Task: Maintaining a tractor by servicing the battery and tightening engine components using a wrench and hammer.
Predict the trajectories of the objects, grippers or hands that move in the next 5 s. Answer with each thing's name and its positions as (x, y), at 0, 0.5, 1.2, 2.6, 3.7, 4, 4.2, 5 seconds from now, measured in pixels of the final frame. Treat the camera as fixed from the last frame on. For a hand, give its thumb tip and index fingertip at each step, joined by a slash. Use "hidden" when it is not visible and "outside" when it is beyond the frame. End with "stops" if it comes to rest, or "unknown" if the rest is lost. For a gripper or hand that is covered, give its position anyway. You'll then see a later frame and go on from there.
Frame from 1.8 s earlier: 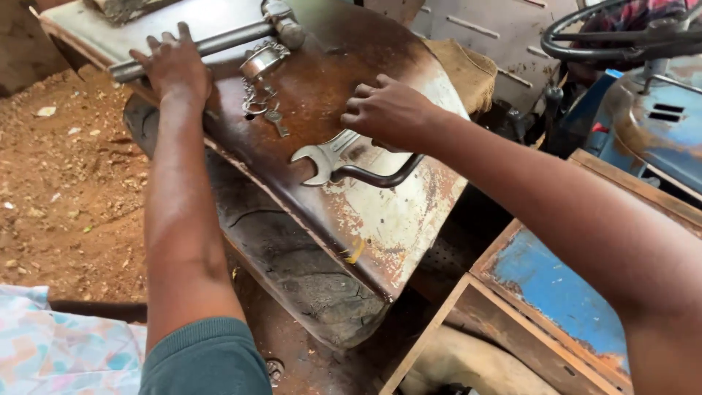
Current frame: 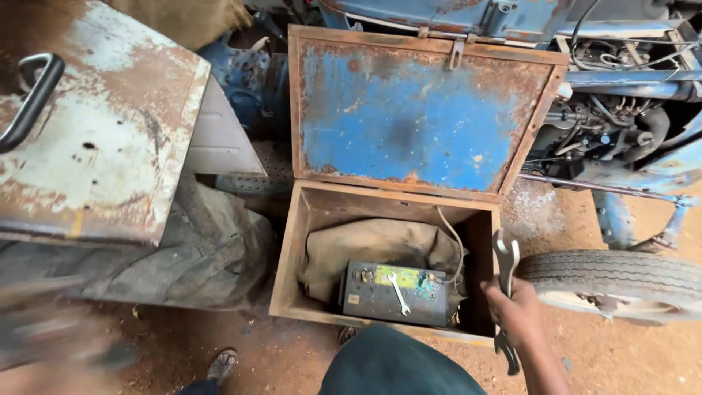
steel hammer with pipe handle: (55, 335) (597, 334) outside (509, 245) (473, 252) (473, 259) stops
large double open-ended wrench: (507, 302) (624, 354) (659, 347) (507, 219) (472, 213) (469, 207) stops
left hand: (166, 331)/(163, 316) (517, 354)/(500, 338) outside/(681, 337) (511, 280)/(505, 281) (470, 251)/(470, 253) (475, 258)/(474, 259) stops
right hand: (485, 284)/(497, 302) (582, 315)/(576, 337) (639, 336)/(629, 331) (502, 225)/(494, 223) (459, 206)/(460, 205) (455, 197)/(457, 198) stops

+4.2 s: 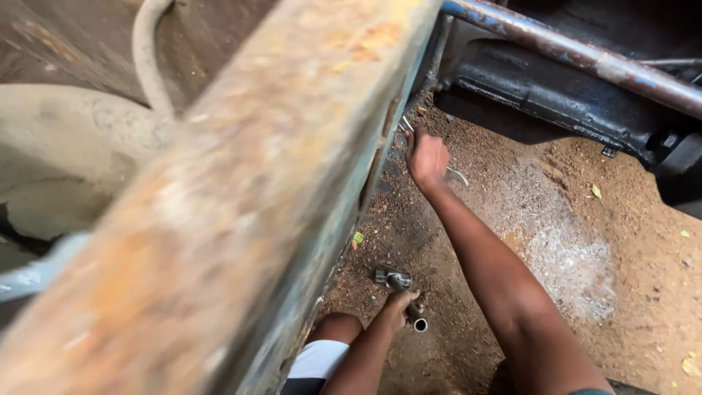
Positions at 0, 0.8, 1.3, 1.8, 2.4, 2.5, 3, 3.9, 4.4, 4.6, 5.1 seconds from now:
steel hammer with pipe handle: (406, 296) (403, 300) (403, 305) (410, 313) (517, 343) (517, 343) (517, 343) (517, 343) (517, 343) (517, 343) (561, 362)
large double open-ended wrench: (428, 150) (429, 159) (425, 155) (428, 144) (415, 148) (414, 149) (413, 160) (425, 188) (417, 165) (424, 165) (421, 177)
left hand: (417, 292)/(413, 296) (415, 300)/(409, 303) (416, 301)/(408, 302) (417, 307)/(404, 305) (398, 195)/(404, 199) (397, 186)/(406, 188) (412, 155)/(420, 154) (396, 157)/(413, 155) (393, 137)/(409, 140) (395, 134)/(406, 141) (392, 142)/(403, 146)
right hand: (409, 129)/(415, 135) (415, 136)/(420, 144) (411, 132)/(417, 141) (413, 129)/(418, 131) (407, 136)/(404, 132) (404, 133)/(404, 133) (441, 160)/(448, 151) unknown

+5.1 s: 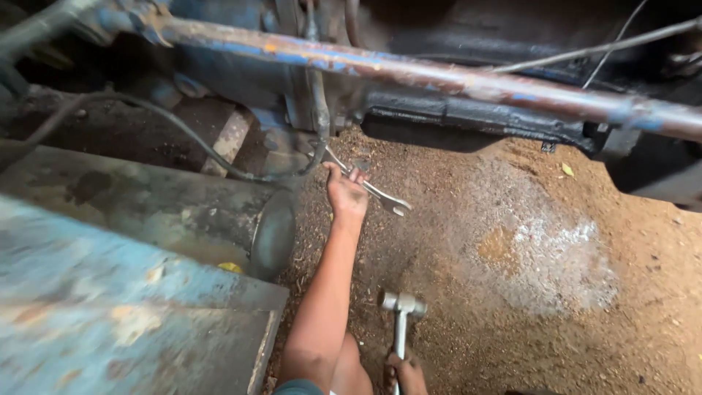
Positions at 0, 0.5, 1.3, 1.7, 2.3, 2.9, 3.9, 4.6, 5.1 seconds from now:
steel hammer with pipe handle: (400, 340) (382, 332) (350, 310) (370, 302) (357, 313) (380, 303) (377, 285) (398, 374) (371, 357)
large double open-ended wrench: (365, 184) (363, 188) (355, 185) (357, 185) (352, 186) (347, 184) (344, 182) (337, 185) (337, 189)
left hand: (326, 161)/(342, 161) (324, 168)/(341, 169) (325, 167)/(341, 172) (320, 167)/(340, 174) (313, 166)/(333, 172) (305, 169)/(328, 172) (306, 167)/(323, 173) (290, 176)/(319, 166) (293, 176)/(306, 167)
right hand: (384, 359)/(388, 358) (416, 318)/(420, 305) (418, 259)/(426, 264) (432, 254)/(432, 257) (409, 261)/(415, 258) (421, 263)/(429, 258) (409, 248)/(416, 246) (393, 346)/(395, 345) (369, 343)/(381, 348)

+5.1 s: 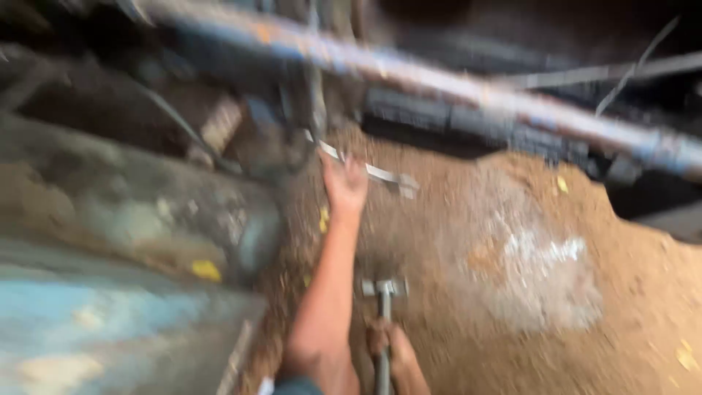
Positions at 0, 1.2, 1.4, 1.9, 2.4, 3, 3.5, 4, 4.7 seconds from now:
steel hammer with pipe handle: (384, 331) (404, 363) (410, 357) (410, 374) (393, 358) (371, 365) stops
large double open-ended wrench: (360, 166) (371, 160) (377, 181) (371, 178) (362, 184) (324, 219) (324, 183) (326, 200) (338, 195)
left hand: (317, 147)/(332, 140) (342, 147)/(347, 159) (340, 167)/(354, 173) (335, 169)/(355, 171) (333, 166)/(354, 174) (322, 191)/(333, 209) (287, 158)/(277, 149) (305, 149)/(299, 158) (298, 151)/(298, 154)
right hand: (373, 322)/(385, 328) (399, 351)/(404, 352) (404, 346)/(413, 352) (404, 365)/(410, 372) (386, 375)/(395, 362) (377, 232)/(359, 234) (351, 212)/(354, 204) (341, 239)/(345, 224) (354, 233)/(352, 229)

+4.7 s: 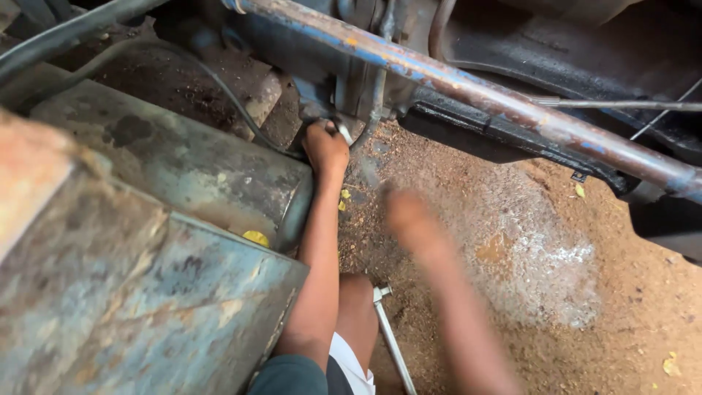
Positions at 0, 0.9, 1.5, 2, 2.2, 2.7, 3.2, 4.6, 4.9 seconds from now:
large double open-ended wrench: (369, 171) (379, 165) (396, 148) (402, 147) (402, 141) (399, 154) (373, 176) (333, 175) (335, 183)
left hand: (332, 122)/(332, 126) (330, 137)/(330, 131) (333, 131)/(329, 125) (332, 130)/(329, 123) (333, 133)/(327, 124) (337, 132)/(334, 126) (337, 130)/(329, 125) (362, 209)/(322, 190) (346, 209)/(349, 214)
right hand: (382, 210)/(379, 205) (409, 204)/(406, 198) (433, 184)/(415, 172) (360, 142)/(375, 145) (350, 136)/(370, 142) (398, 152)/(402, 159) (392, 172)/(393, 166) (352, 203)/(332, 202) (335, 216)/(331, 226)

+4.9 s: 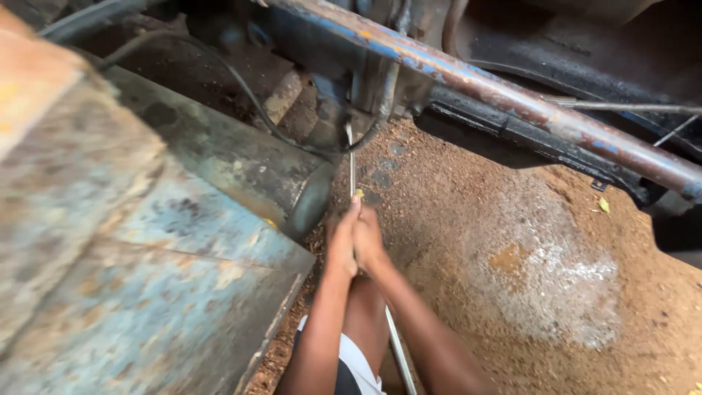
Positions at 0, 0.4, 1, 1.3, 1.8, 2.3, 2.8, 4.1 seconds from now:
large double open-ended wrench: (352, 181) (359, 183) (361, 194) (375, 224) (389, 244) (415, 288) (410, 271) (417, 160)
left hand: (362, 206)/(364, 211) (368, 221)/(364, 220) (371, 227)/(362, 225) (379, 255)/(372, 242) (373, 215)/(382, 211) (380, 104)/(351, 90) (359, 105)/(334, 90) (382, 191)/(384, 194)
right hand: (350, 213)/(346, 222) (356, 217)/(352, 221) (371, 226)/(368, 242) (376, 258)/(374, 255) (393, 278)/(392, 258) (407, 316)/(407, 311) (402, 296)/(406, 282) (404, 144)/(404, 141)

